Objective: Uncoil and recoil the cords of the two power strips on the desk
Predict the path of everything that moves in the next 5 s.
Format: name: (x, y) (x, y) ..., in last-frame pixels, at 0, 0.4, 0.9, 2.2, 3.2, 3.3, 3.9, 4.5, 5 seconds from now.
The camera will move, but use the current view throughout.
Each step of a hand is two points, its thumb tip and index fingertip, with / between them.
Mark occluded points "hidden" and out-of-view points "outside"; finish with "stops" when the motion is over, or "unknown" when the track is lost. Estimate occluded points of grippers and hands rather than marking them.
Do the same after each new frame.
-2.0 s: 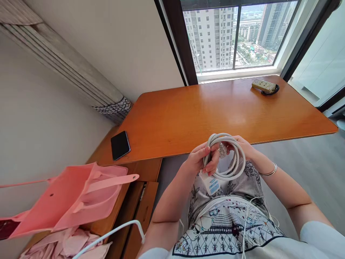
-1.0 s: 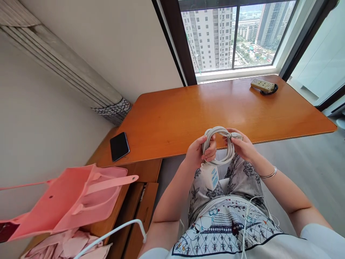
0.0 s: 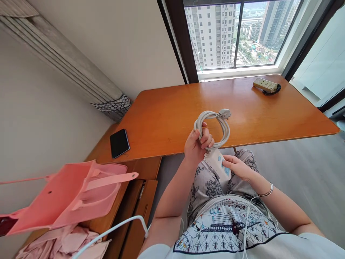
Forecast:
white power strip with white cord: (219, 165) (224, 157) (230, 143) (239, 128) (287, 103) stops
left hand: (202, 127)/(207, 127) (204, 133)/(205, 131) (209, 137)/(215, 140) (220, 136)/(217, 127) (217, 137)/(216, 135) (217, 138)/(216, 135) (217, 139)/(216, 137) (215, 137)/(214, 135) (203, 111)/(202, 109)
right hand: (221, 163)/(215, 161) (233, 163)/(227, 153) (239, 141)/(226, 120) (244, 123)/(244, 123) (296, 101)/(303, 99) (296, 102)/(305, 100) (271, 114)/(269, 113) (223, 114)/(223, 106) (227, 111)/(225, 111)

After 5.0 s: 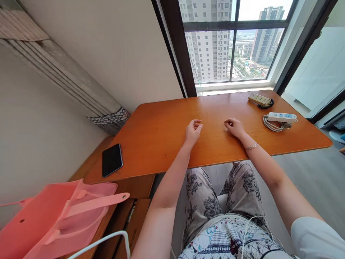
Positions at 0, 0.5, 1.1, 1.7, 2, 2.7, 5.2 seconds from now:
left hand: (201, 125)/(201, 123) (200, 128)/(200, 125) (201, 128)/(202, 126) (200, 129)/(202, 127) (201, 129)/(202, 128) (202, 130)/(203, 129) (205, 132)/(206, 132)
right hand: (226, 124)/(223, 124) (224, 127)/(223, 127) (224, 129)/(222, 129) (223, 130)/(222, 130) (223, 131)/(222, 131) (223, 131)/(222, 131) (273, 105)/(271, 93)

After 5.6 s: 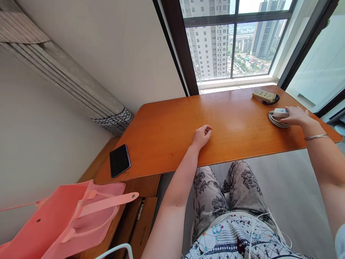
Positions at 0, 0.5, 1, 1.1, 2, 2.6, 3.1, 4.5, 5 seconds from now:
white power strip with white cord: (284, 113) (263, 106) (254, 111) (256, 108) (256, 127) (266, 126) (270, 126) (288, 116) (337, 112)
left hand: (210, 130)/(212, 131) (216, 130)/(215, 126) (228, 137)/(215, 122) (227, 135)/(216, 122) (223, 125)/(219, 118) (219, 118)/(220, 117) (213, 115)/(211, 117) (166, 87)/(179, 93) unknown
right hand: (278, 120)/(282, 111) (259, 110)/(261, 105) (255, 114)/(249, 102) (259, 113)/(252, 99) (261, 134)/(251, 118) (271, 131)/(262, 116) (272, 129)/(267, 118) (282, 120)/(286, 108) (330, 113)/(344, 109)

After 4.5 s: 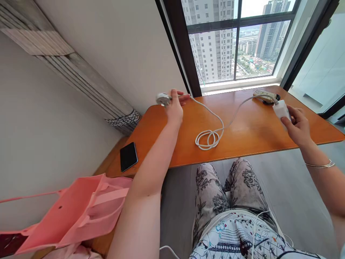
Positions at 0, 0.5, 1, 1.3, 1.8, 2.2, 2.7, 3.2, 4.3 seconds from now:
white power strip with white cord: (282, 113) (340, 110) (330, 114) (326, 116) (312, 119) (309, 119) (304, 122) stops
right hand: (280, 118)/(284, 106) (333, 111)/outside (322, 118)/(337, 112) (316, 120)/(328, 112) (304, 124)/(312, 115) (302, 123)/(311, 114) (305, 125)/(306, 116) (283, 123)/(286, 113) (232, 113)/(232, 122)

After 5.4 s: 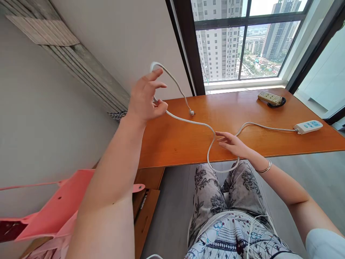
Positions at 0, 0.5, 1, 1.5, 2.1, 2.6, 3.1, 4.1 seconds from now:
cream power strip with black cord: (271, 99) (271, 99) (271, 99) (271, 99) (271, 99) (271, 99) (270, 97) (232, 123)
left hand: (159, 101)/(165, 88) (123, 116)/(120, 110) unknown
right hand: (218, 144)/(214, 135) (246, 135)/(243, 128) (264, 131)/(264, 125) (275, 130)/(274, 125) (271, 118)/(270, 119) (272, 106)/(274, 103) (274, 103)/(274, 103) (234, 128)/(229, 120)

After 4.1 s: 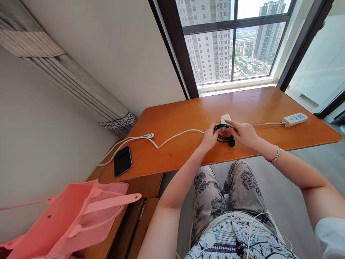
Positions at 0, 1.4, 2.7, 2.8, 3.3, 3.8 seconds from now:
cream power strip with black cord: (226, 124) (228, 123) (233, 126) (233, 126) (234, 130) (234, 130)
left hand: (221, 129)/(221, 127) (228, 146)/(212, 124) (219, 139)/(209, 131) (219, 139)/(208, 131) (219, 141)/(209, 133) (214, 141)/(211, 135)
right hand: (228, 129)/(223, 121) (230, 123)/(228, 116) (233, 129)/(232, 119) (234, 129)/(233, 120) stops

